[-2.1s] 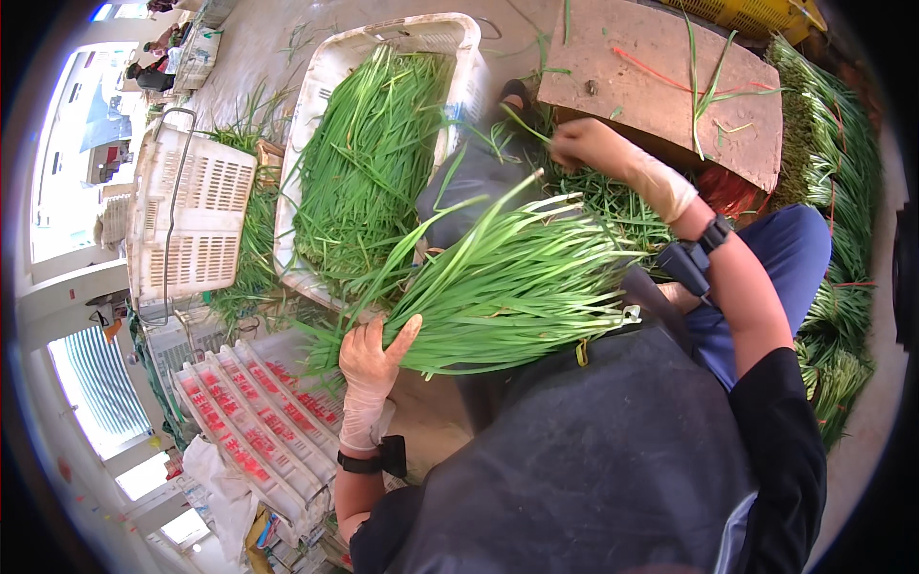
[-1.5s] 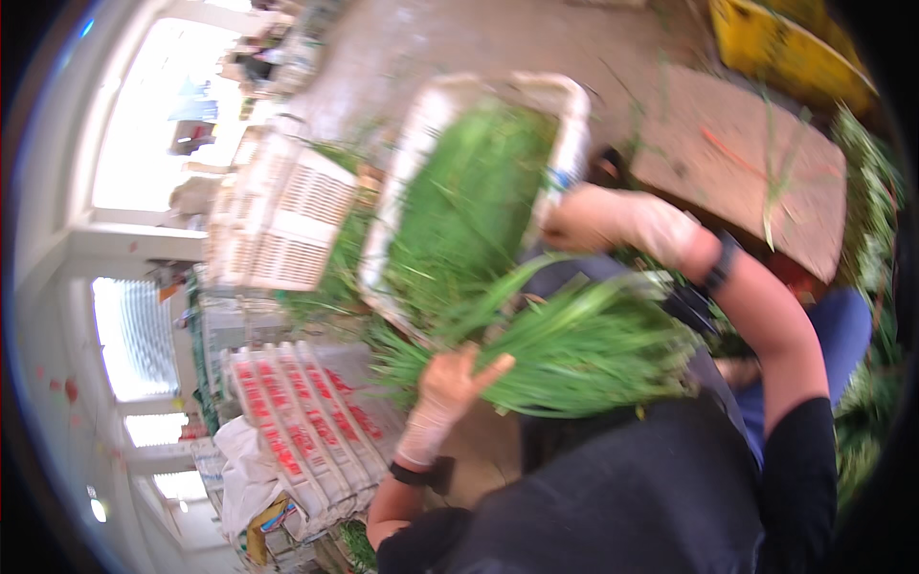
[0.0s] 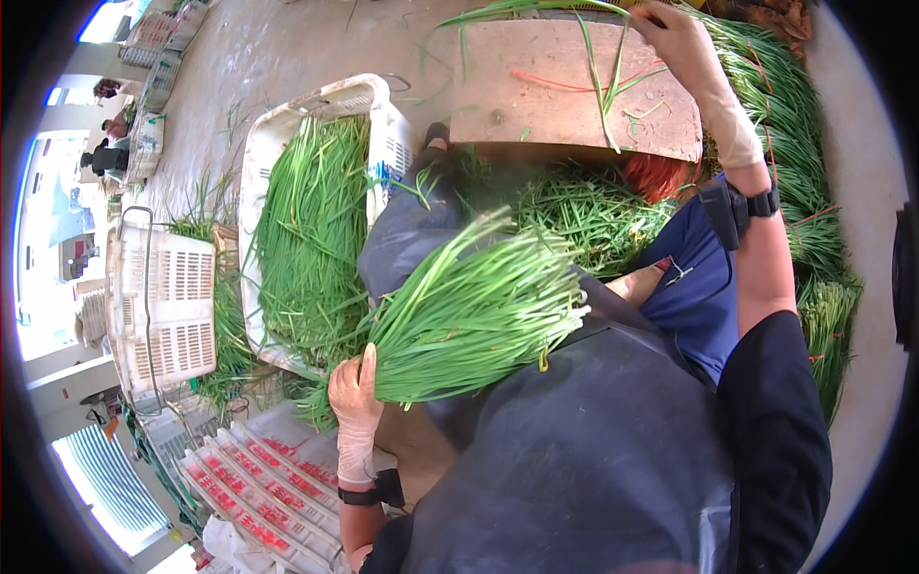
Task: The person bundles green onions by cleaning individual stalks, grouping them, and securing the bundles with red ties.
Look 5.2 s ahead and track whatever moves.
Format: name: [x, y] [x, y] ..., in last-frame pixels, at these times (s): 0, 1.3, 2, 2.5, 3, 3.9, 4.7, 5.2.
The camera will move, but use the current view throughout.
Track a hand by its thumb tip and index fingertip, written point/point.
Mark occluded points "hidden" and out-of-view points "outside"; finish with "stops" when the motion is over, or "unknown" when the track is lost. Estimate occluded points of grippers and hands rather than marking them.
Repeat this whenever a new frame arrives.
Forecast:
large bunch of green onions: [467, 319] [456, 322] [449, 329] [450, 333] [451, 325] [458, 331] [470, 335] [480, 327]
single green onion stalk: [538, 6] [560, 93] stops
left hand: [380, 374]/[372, 347] [386, 391]/[363, 362] [394, 400]/[359, 374] [395, 403]/[359, 378] [401, 401]/[363, 373] [433, 421]/[413, 391] [427, 419]/[395, 378] [428, 416]/[397, 376]
right hand: [629, 27]/[632, 23] [574, 162]/[577, 176] [532, 191]/[532, 195] [537, 204]/[553, 203] [543, 210]/[539, 194] [450, 286]/[435, 239] [503, 304]/[500, 279] [556, 236]/[562, 216]

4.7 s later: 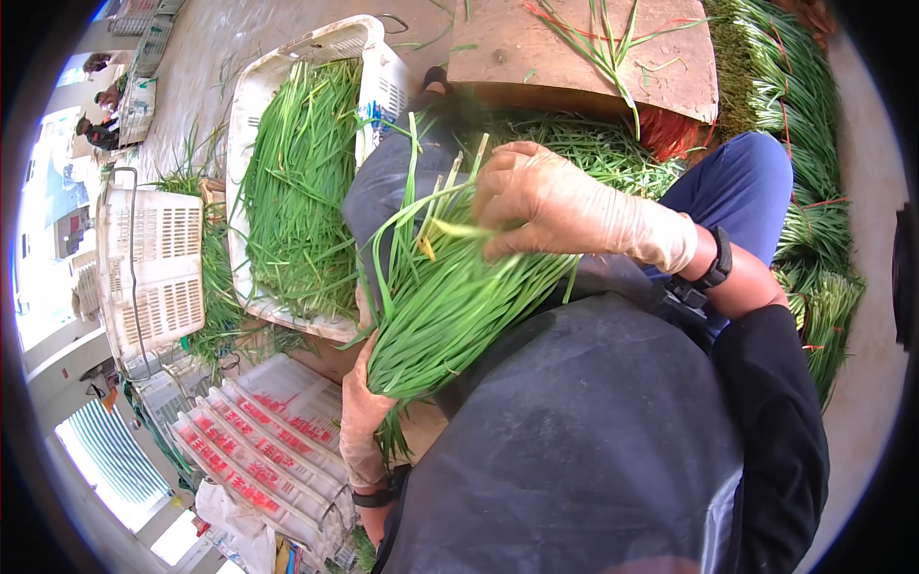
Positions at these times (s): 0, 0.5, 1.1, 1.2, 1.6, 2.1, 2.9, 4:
large bunch of green onions: [459, 287] [471, 280] [454, 283] [453, 284] [464, 276] [459, 273] [441, 285] [446, 276]
left hand: [412, 377]/[379, 333] [414, 373]/[382, 330] [415, 371]/[381, 331] [415, 372]/[380, 332] [415, 369]/[386, 330] [433, 392]/[427, 345] [435, 382]/[431, 344] [435, 385]/[425, 345]
right hand: [493, 254]/[492, 226] [555, 182]/[563, 162] [480, 239]/[462, 237] [484, 239]/[466, 236] [533, 207]/[533, 219] [519, 192]/[496, 169] [432, 222]/[444, 178] [499, 143]/[494, 127]

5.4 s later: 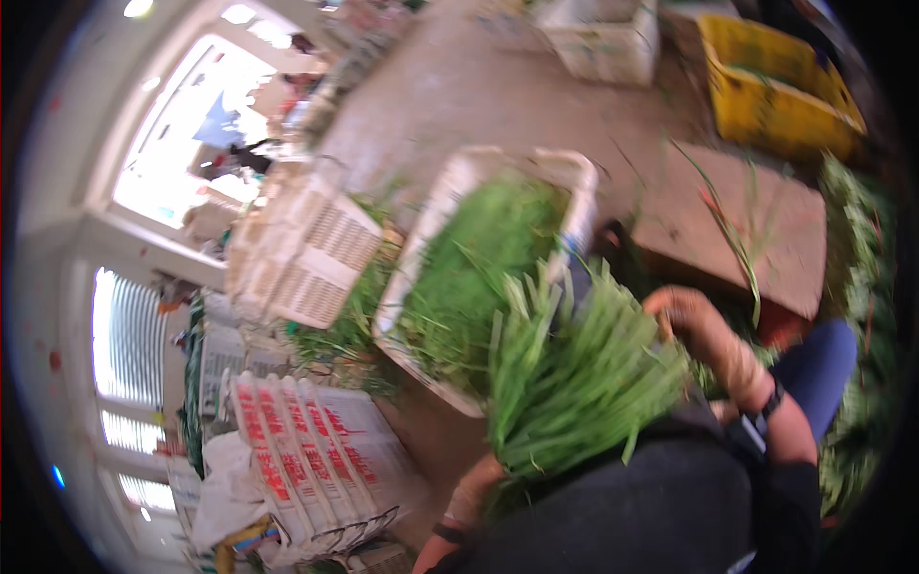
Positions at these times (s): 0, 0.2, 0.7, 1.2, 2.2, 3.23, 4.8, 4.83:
left hand: [542, 458]/[554, 425] [539, 452]/[551, 425] [537, 457]/[547, 433] [527, 463]/[538, 443] unknown
right hand: [665, 311]/[650, 310] [698, 298]/[684, 281] [679, 334]/[680, 331] [639, 370]/[639, 368] [673, 350]/[673, 362] [697, 345]/[695, 318] [726, 331]/[726, 311] [711, 328]/[714, 298]

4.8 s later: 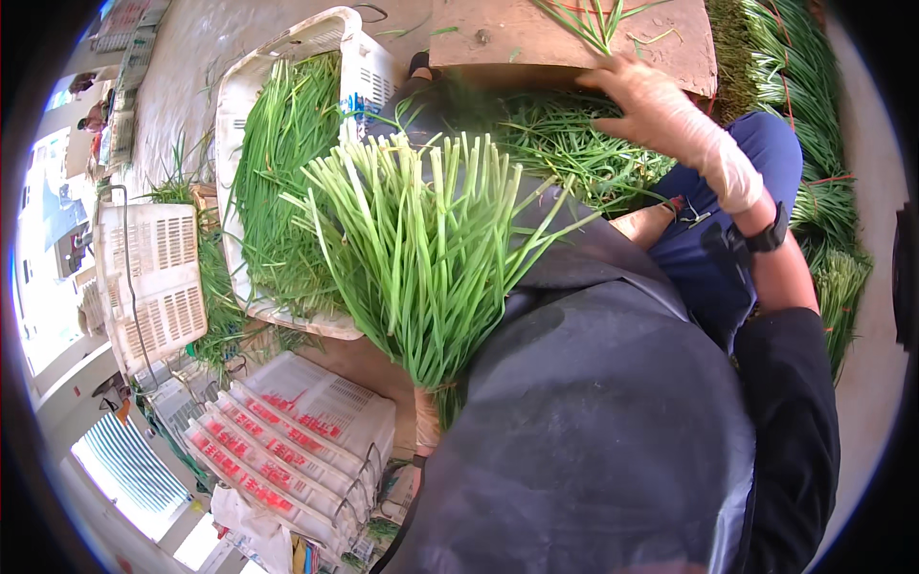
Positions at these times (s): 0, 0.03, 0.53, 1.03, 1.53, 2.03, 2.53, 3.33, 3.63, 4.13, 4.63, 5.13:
right hand: [587, 132]/[579, 106] [562, 135]/[550, 95] [462, 241]/[431, 219] [615, 84]/[613, 111] [498, 201]/[494, 156] [500, 240]/[475, 217] [574, 76]/[570, 94] [559, 98]/[551, 123] [498, 200]/[482, 196] [466, 178]/[452, 163] [511, 223]/[489, 206] [572, 119]/[552, 97]

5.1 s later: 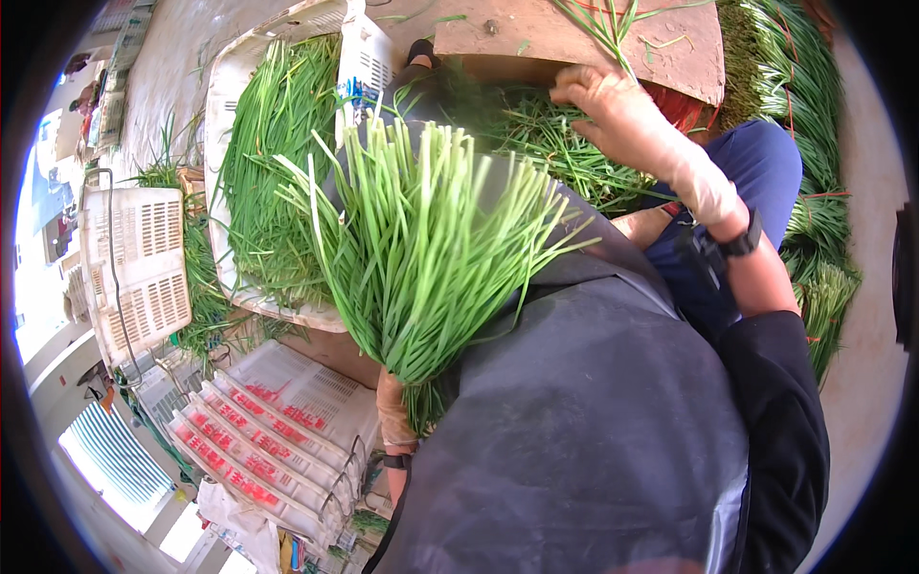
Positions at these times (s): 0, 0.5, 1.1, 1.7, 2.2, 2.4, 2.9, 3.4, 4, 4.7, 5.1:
left hand: [403, 363]/[412, 340] [401, 357]/[408, 337] [390, 360]/[400, 338] [387, 357]/[399, 336] [388, 360]/[399, 336] [383, 366]/[394, 342] [391, 356]/[399, 334] [398, 356]/[401, 327] unknown
right hand: [578, 118]/[559, 94] [560, 110]/[560, 98] [495, 215]/[460, 186] [562, 64]/[541, 63] [461, 214]/[438, 204] [507, 93]/[492, 109] [476, 197]/[476, 188] [466, 195]/[463, 186] [464, 218]/[478, 166] [494, 125]/[481, 137] [551, 128]/[550, 109]

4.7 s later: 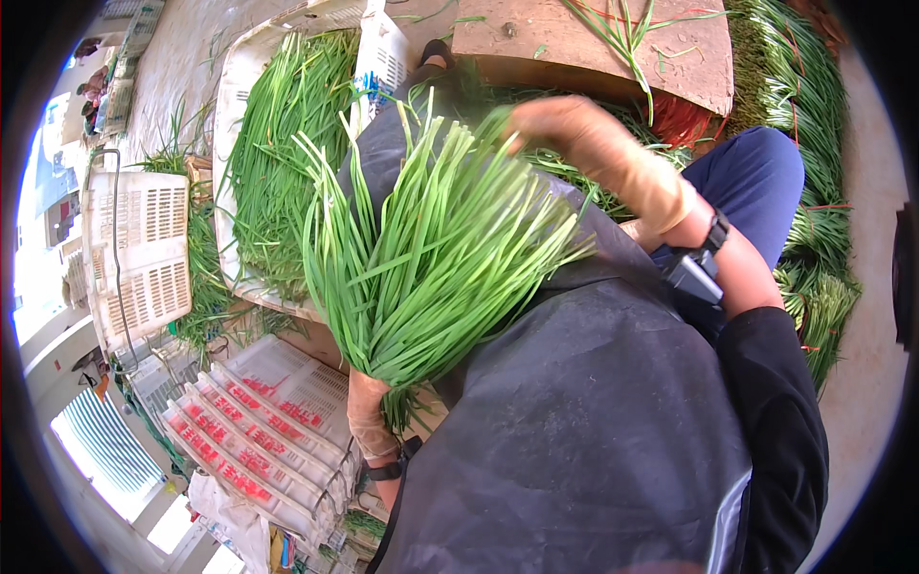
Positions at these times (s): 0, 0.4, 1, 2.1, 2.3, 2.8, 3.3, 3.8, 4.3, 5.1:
large bunch of green onions: hidden hidden hidden [432, 260] [428, 256] [433, 253] [432, 256] [430, 258] [414, 260] [420, 230]
right hand: [519, 120]/[505, 132] [570, 130]/[569, 112] [474, 194]/[475, 187] [462, 156]/[471, 159] [610, 37]/[613, 54] [490, 159]/[473, 142] [471, 148]/[477, 140] [475, 165]/[477, 148] [483, 123]/[467, 79] [535, 183]/[519, 165]

